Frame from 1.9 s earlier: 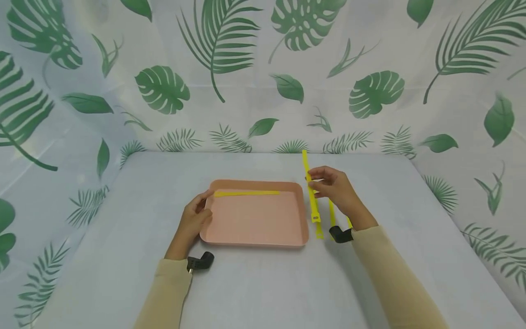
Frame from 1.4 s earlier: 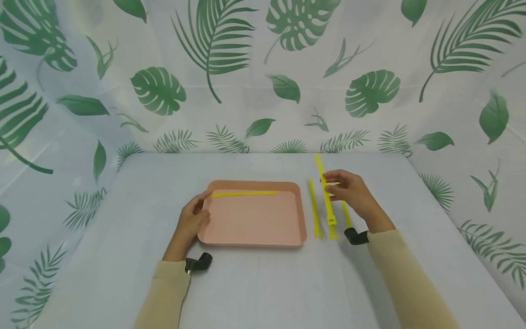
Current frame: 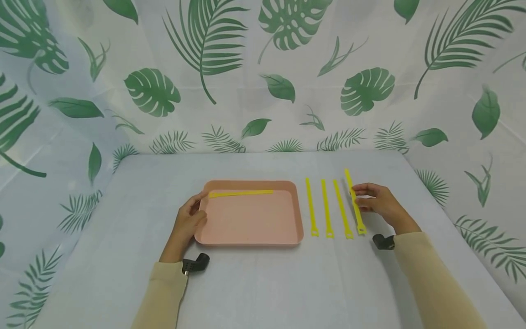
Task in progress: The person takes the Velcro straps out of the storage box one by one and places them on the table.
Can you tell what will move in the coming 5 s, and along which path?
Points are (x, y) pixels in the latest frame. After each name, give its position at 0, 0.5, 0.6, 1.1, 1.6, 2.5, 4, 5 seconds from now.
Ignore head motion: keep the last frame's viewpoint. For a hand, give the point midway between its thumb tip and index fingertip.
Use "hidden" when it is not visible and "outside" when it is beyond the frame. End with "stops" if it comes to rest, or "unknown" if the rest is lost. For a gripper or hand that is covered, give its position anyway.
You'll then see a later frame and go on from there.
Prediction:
right hand: (360, 194) (361, 200) (361, 201) (360, 199) (349, 188) (318, 181) (271, 184) (261, 192)

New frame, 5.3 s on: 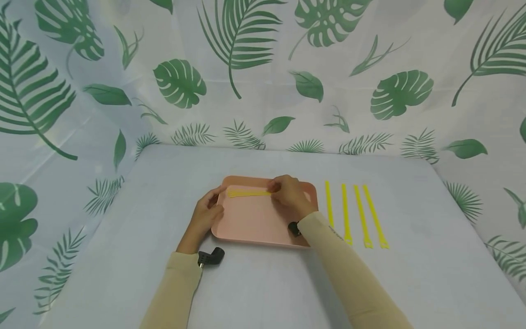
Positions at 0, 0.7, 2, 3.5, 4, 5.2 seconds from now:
yellow Velcro strap: (260, 194) (261, 197) (289, 194) (349, 196) (369, 200) (390, 213)
right hand: (281, 193) (280, 197) (295, 183) (357, 187) (377, 192) (397, 206)

